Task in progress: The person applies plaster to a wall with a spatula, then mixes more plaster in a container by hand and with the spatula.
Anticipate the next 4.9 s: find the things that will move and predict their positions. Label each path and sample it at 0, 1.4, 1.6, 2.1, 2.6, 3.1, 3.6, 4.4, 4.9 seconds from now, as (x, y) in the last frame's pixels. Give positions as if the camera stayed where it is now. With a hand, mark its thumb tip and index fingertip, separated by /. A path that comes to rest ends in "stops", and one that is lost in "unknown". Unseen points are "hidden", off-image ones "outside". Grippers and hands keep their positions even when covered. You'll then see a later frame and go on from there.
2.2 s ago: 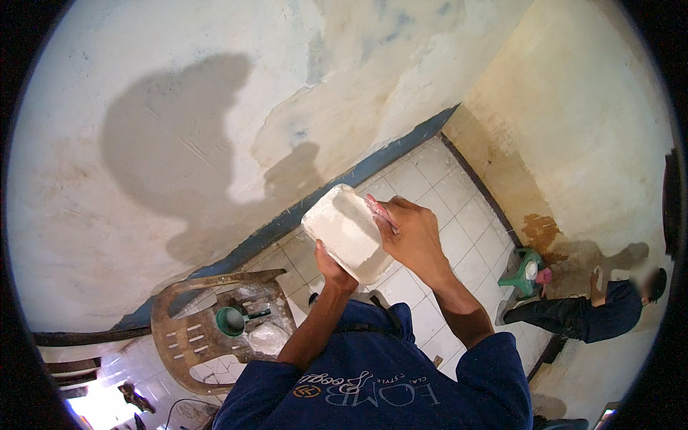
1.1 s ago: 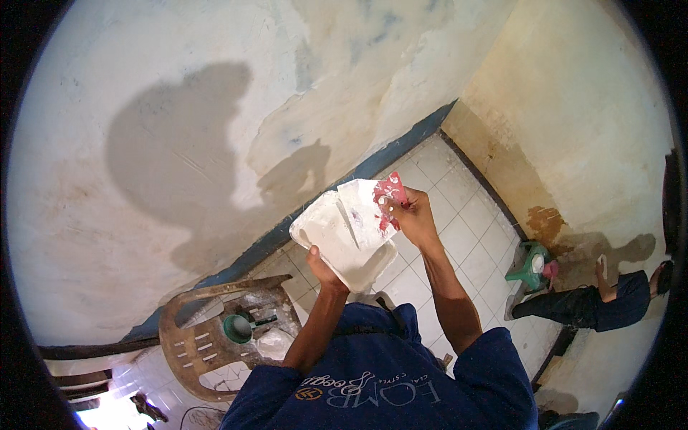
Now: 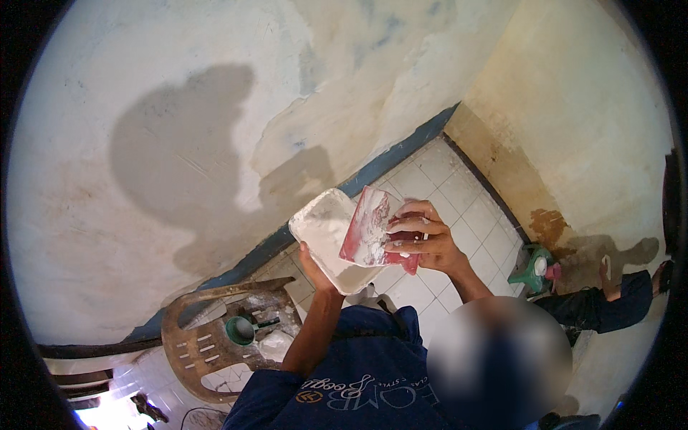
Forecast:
white rectangular plastic tub: (338, 241) (341, 246) (338, 241) (342, 235) (344, 235) (350, 232) (345, 231) (341, 243) (338, 265)
red plastic plaster spatula: (378, 229) (393, 197) (419, 172) (380, 206) (358, 205) (354, 208) (351, 215) (347, 223) (347, 248)
left hand: (301, 242)/(323, 217) (300, 245)/(322, 219) (298, 244)/(320, 219) (307, 239)/(327, 215) (318, 240)/(335, 214) (326, 236)/(344, 215) (320, 237)/(338, 216) (311, 250)/(331, 230) (307, 277)/(326, 254)
right hand: (406, 246)/(393, 243) (405, 217)/(401, 207) (426, 195)/(423, 184) (394, 216)/(390, 200) (376, 223)/(372, 207) (373, 225)/(368, 211) (369, 220)/(356, 205) (355, 227)/(362, 224) (354, 254)/(362, 247)

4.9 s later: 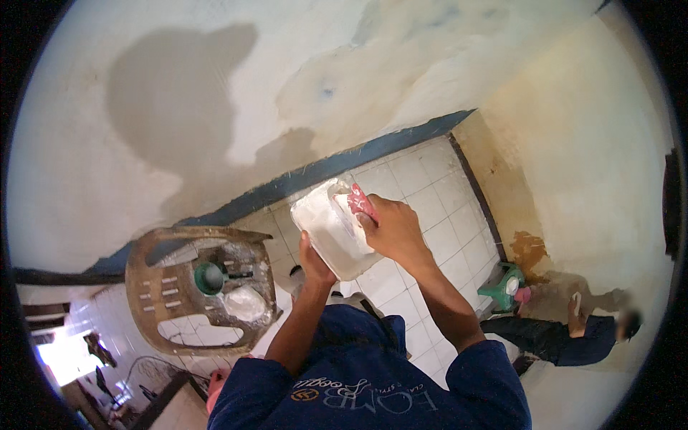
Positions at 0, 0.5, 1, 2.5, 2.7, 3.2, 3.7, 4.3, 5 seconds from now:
white rectangular plastic tub: (337, 227) (317, 284) (288, 309) (297, 337) (295, 337) (285, 338) (293, 338) (282, 337) (282, 336)
red plastic plaster spatula: (356, 210) (329, 273) (282, 297) (241, 292) (243, 295) (246, 295) (245, 296) (248, 297) (250, 298)
left hand: (302, 233)/(325, 213) (289, 300)/(300, 274) (270, 323)/(275, 303) (283, 352)/(293, 338) (280, 352)/(290, 338) (270, 353)/(278, 337) (276, 357)/(279, 342) (267, 352)/(275, 337) (267, 350)/(274, 337)
right hand: (362, 217)/(372, 212) (332, 277)/(330, 267) (287, 301)/(287, 297) (244, 293)/(246, 291) (244, 294)/(246, 292) (246, 296)/(249, 294) (243, 300)/(248, 297) (249, 298)/(252, 296) (249, 298)/(253, 297)

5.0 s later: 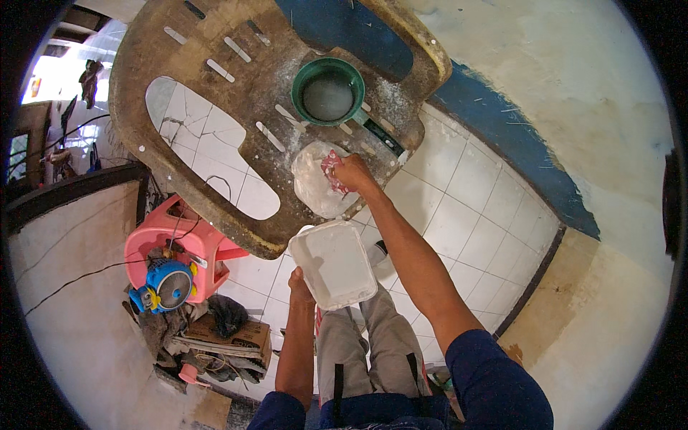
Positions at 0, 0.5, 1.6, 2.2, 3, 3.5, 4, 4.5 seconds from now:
white rectangular plastic tub: (334, 264) (334, 261) (349, 272) (359, 270) (441, 235) (536, 261) (598, 296) (635, 284)
red plastic plaster spatula: (333, 170) (344, 161) (389, 189) (413, 199) (497, 253) (573, 298) (625, 318) hidden
left hand: (296, 269)/(315, 250) (297, 263)/(315, 248) (312, 270)/(332, 255) (323, 270)/(344, 253) (410, 256)/(427, 209) (511, 282)/(524, 232) (596, 320)/(595, 265) (644, 290)/(636, 248)
right hand: (335, 169)/(338, 172) (348, 155)/(351, 158) (402, 181)/(397, 184) (428, 190)/(420, 189) (507, 265)/(509, 260) (569, 318)/(575, 301) (619, 335)/(623, 318) unknown

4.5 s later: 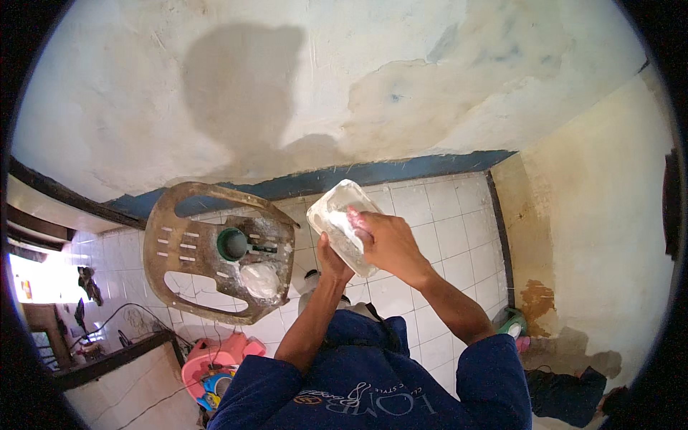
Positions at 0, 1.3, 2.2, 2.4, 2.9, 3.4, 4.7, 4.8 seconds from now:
white rectangular plastic tub: (347, 227) (395, 230) (409, 240) (410, 239) (405, 235) (404, 232) (401, 237) (401, 237)
red plastic plaster spatula: (353, 224) (398, 225) (432, 229) (432, 224) (433, 220) (421, 221) (423, 222) (426, 220)
left hand: (321, 234)/(342, 211) (361, 224)/(389, 213) (384, 229)/(410, 218) (382, 227)/(411, 215) (378, 222)/(407, 211) (376, 221)/(404, 210) (376, 230)/(400, 215) (377, 231)/(399, 216)
right hand: (363, 231)/(362, 224) (406, 238)/(404, 223) (439, 238)/(435, 221) (440, 235)/(437, 218) (440, 228)/(438, 215) (429, 229)/(429, 221) stops

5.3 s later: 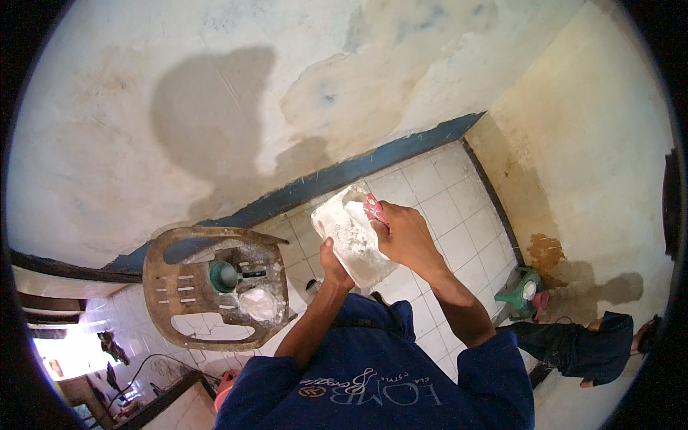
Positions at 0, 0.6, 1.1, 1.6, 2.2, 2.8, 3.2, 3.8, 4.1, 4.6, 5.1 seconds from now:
red plastic plaster spatula: (369, 215) (363, 218) (358, 221) (357, 217) (352, 228) (354, 221) (354, 219) (368, 206) (366, 211) (360, 215) (361, 214)
right hand: (376, 225)/(376, 216) (374, 224)/(376, 217) (368, 226)/(369, 217) (366, 229)/(367, 220) (366, 234)/(365, 223) (365, 232)/(363, 220) (362, 230)/(358, 217) (376, 215)/(374, 206) (379, 222)/(377, 213) (368, 224)/(367, 218) (369, 220)/(366, 212)

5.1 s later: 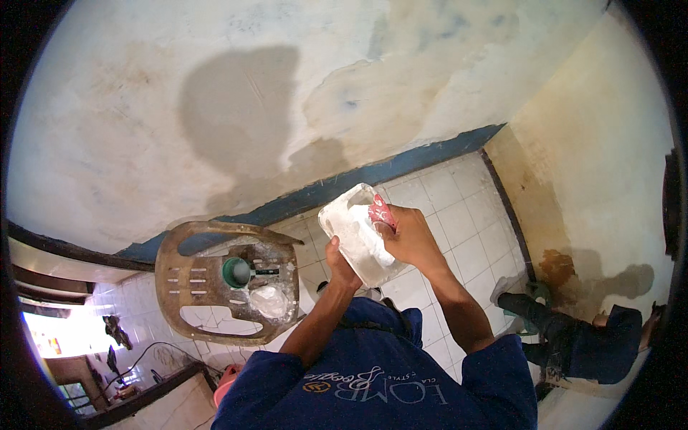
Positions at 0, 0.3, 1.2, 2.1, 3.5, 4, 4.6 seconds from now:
white rectangular plastic tub: (361, 234) (361, 235) (354, 236) (321, 232) (330, 228) stops
red plastic plaster spatula: (374, 218) (376, 213) (357, 221) (324, 206) (338, 205) (346, 202) (336, 211)
left hand: (334, 238)/(359, 215) (334, 238)/(358, 213) (329, 243)/(352, 216) (296, 238)/(321, 211) (295, 232)/(327, 208) (300, 234)/(329, 211) (300, 238)/(328, 211)
right hand: (381, 225)/(379, 216) (380, 222)/(379, 214) (366, 229)/(364, 223) (337, 216)/(337, 208) (342, 216)/(342, 208) (351, 211)/(348, 204) (343, 217)/(340, 209)

